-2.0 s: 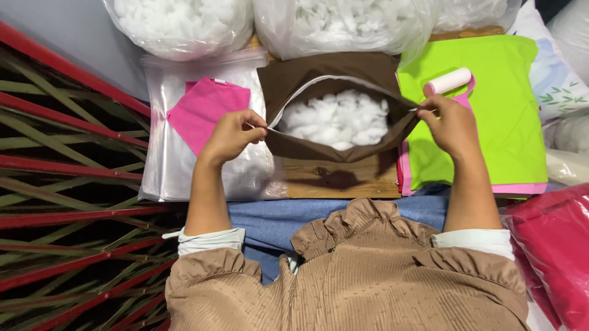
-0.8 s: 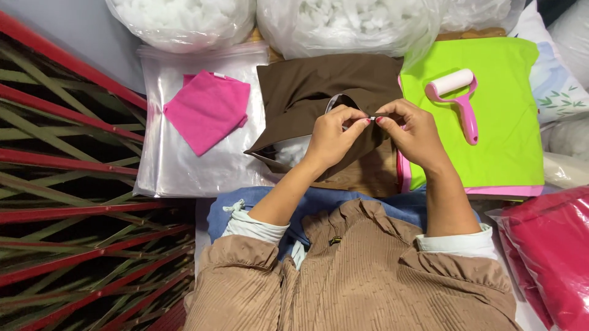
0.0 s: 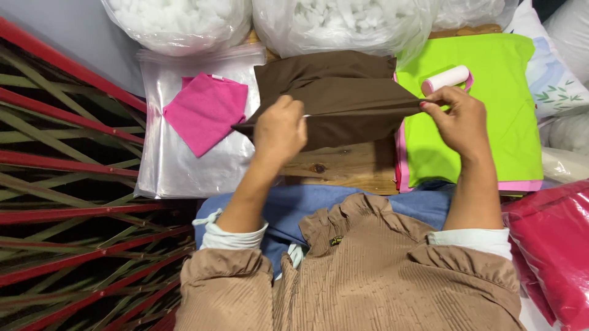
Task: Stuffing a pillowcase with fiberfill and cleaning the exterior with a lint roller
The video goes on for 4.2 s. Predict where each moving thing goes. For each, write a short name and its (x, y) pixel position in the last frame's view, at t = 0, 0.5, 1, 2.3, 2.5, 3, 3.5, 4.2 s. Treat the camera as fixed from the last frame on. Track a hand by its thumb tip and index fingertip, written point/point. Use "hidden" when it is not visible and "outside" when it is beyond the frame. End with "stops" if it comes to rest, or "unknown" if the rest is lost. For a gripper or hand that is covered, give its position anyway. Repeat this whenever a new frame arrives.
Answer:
brown stuffed pillowcase: (329, 103) (329, 130) (326, 126) (336, 124) (331, 126) (336, 133) (339, 119) (349, 115)
left hand: (299, 118)/(297, 117) (298, 155)/(282, 131) (324, 137)/(316, 115) (322, 125)/(315, 104) (320, 132)/(309, 110) (341, 186)/(329, 169) (328, 111)/(335, 99) (296, 143)/(301, 144)
right hand: (426, 108)/(429, 102) (392, 128)/(398, 107) (328, 140)/(332, 116) (336, 121)/(345, 96) (345, 125)/(360, 104) (346, 202)/(343, 164) (400, 124)/(393, 111) (425, 151)/(400, 130)

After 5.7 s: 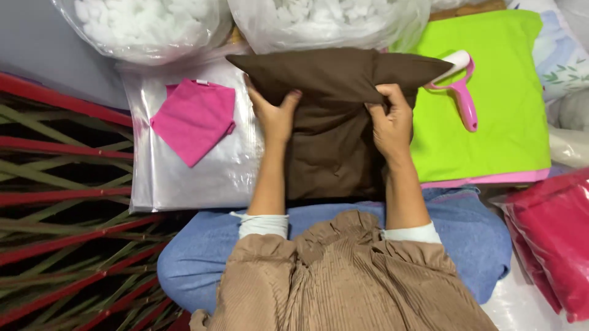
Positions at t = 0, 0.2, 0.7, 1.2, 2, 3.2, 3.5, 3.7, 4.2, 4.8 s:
brown stuffed pillowcase: (335, 115) (375, 114) (374, 104) (314, 136) (307, 119) (330, 122) (314, 124) (315, 120) (313, 117) (317, 107)
left hand: (298, 93)/(246, 77) (295, 105)/(293, 95) (259, 103)/(251, 89) (234, 86)/(184, 76) (288, 94)/(270, 73) (256, 104)/(250, 103) (300, 122)/(280, 102) (303, 139)/(281, 121) (290, 93)/(275, 73) (303, 122)/(289, 103)
right hand: (370, 103)/(370, 96) (494, 97)/(549, 79) (497, 77)/(518, 51) (364, 50)/(404, 19) (324, 86)/(337, 62) (429, 71)/(418, 64) (354, 107)/(365, 80) (328, 129)/(332, 108) (325, 78)/(336, 52) (317, 114)/(325, 89)

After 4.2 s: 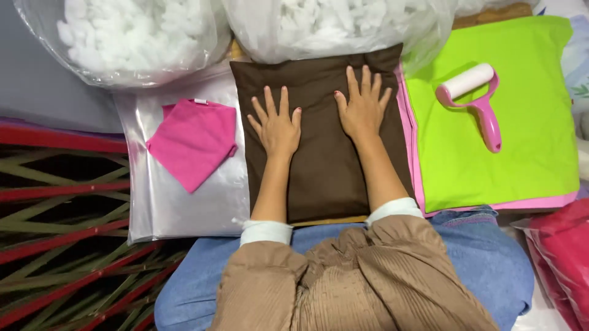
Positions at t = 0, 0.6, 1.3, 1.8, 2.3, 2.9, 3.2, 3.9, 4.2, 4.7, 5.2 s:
brown stuffed pillowcase: (324, 136) (328, 125) (324, 128) (346, 140) (328, 123) (331, 137) (327, 130) (329, 121) stops
pink lint roller: (475, 99) (475, 99) (475, 99) (475, 99) (475, 99) (475, 99) (475, 99) (483, 64) (499, 65) (356, 144) (375, 176)
left hand: (299, 111)/(284, 90) (313, 141)/(298, 120) (300, 162)/(274, 154) (282, 133)/(274, 143) (296, 169)/(280, 170) (310, 123)/(291, 101) (301, 105)/(285, 81) (475, 109)/(490, 80) (465, 111)/(483, 75) (303, 159)/(297, 139) (291, 165)/(281, 146)
right hand: (336, 95)/(349, 68) (328, 132)/(337, 107) (356, 163)/(385, 136) (419, 117)/(418, 98) (393, 149)/(397, 132) (343, 115)/(360, 87) (329, 92)/(345, 61) (495, 93)/(508, 81) (520, 84)/(529, 77) (377, 156)/(374, 140) (403, 186)/(397, 174)

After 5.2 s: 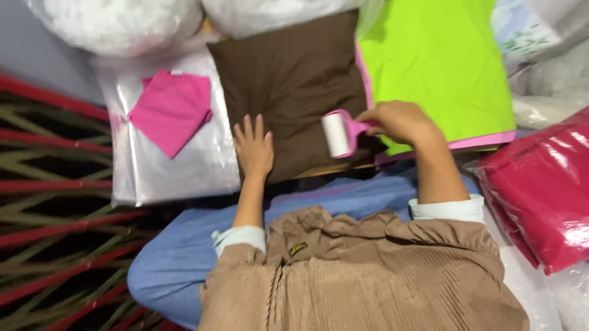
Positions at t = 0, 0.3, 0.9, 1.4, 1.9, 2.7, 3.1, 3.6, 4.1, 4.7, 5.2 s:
pink lint roller: (346, 131) (321, 129) (380, 100) (335, 69) (312, 34) (328, 71) (327, 101) (360, 120) (385, 116) (319, 133) (318, 89)
left hand: (271, 134)/(260, 117) (288, 115)/(276, 96) (288, 114)/(276, 96) (277, 92)/(263, 75) (286, 65)/(273, 43) (294, 93)/(281, 75) (295, 112)/(282, 93) (289, 131)/(276, 113) (299, 126)/(296, 127) (289, 124)/(275, 103) (285, 100)/(273, 82)
right hand: (370, 134)/(364, 126) (345, 139)/(338, 125) (407, 102)/(400, 92) (362, 70)/(354, 56) (338, 41)/(331, 17) (352, 74)/(348, 59) (353, 101)/(347, 89) (382, 115)/(377, 109) (412, 118)/(406, 107) (347, 134)/(337, 122) (343, 88)/(333, 75)

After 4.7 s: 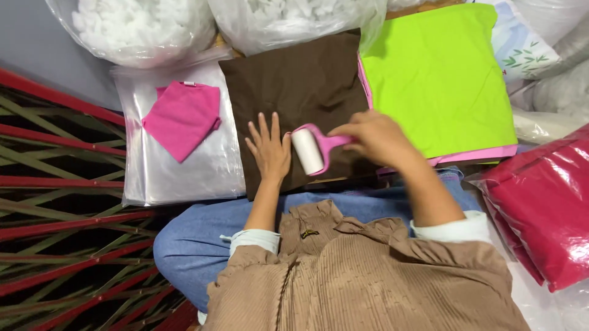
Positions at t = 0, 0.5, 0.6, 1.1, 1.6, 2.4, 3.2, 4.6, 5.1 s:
pink lint roller: (318, 147) (318, 101) (358, 84) (372, 46) (325, 72) (330, 125) (347, 141) (361, 55) (354, 43)
left hand: (289, 136)/(275, 115) (285, 112)/(273, 93) (280, 113)/(269, 95) (280, 86)/(266, 69) (292, 85)/(281, 66) (292, 132)/(279, 114) (299, 136)/(283, 115) (286, 85)/(274, 69) (285, 71)/(269, 53)
right hand: (346, 150)/(336, 137) (343, 103)/(333, 90) (378, 79)/(373, 72) (396, 51)/(395, 34) (353, 82)/(346, 64) (357, 130)/(350, 115) (377, 145)/(369, 131) (382, 60)/(378, 47) (380, 59)/(376, 39)

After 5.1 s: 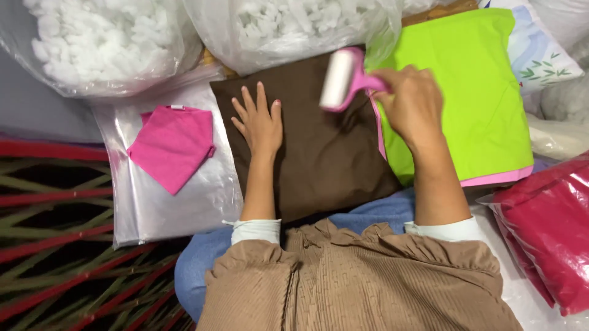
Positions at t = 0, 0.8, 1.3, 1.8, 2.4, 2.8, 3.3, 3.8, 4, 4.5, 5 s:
brown stuffed pillowcase: (306, 138) (306, 138) (306, 138) (306, 138) (306, 138) (306, 138) (306, 138) (306, 138) (306, 138) (309, 127) (344, 107)
pink lint roller: (350, 81) (353, 174) (342, 181) (340, 158) (396, 110) (385, 78) (328, 104) (332, 176) (400, 142) (457, 107) (457, 107)
left hand: (278, 104)/(260, 85) (296, 172)/(277, 152) (297, 161)/(280, 143) (289, 156)/(274, 140) (277, 138)/(259, 123) (272, 121)/(255, 104) (291, 118)/(277, 96) (294, 166)/(280, 148) (289, 157)/(278, 144) (323, 88)/(320, 70) (286, 116)/(284, 89)
right hand: (378, 98)/(374, 77) (378, 177)/(371, 159) (361, 180)/(354, 169) (355, 157)/(347, 143) (414, 101)/(414, 98) (412, 84)/(412, 70) (362, 117)/(355, 96) (359, 171)/(348, 158) (428, 152)/(423, 134) (335, 173)/(351, 138) (386, 148)/(452, 127)

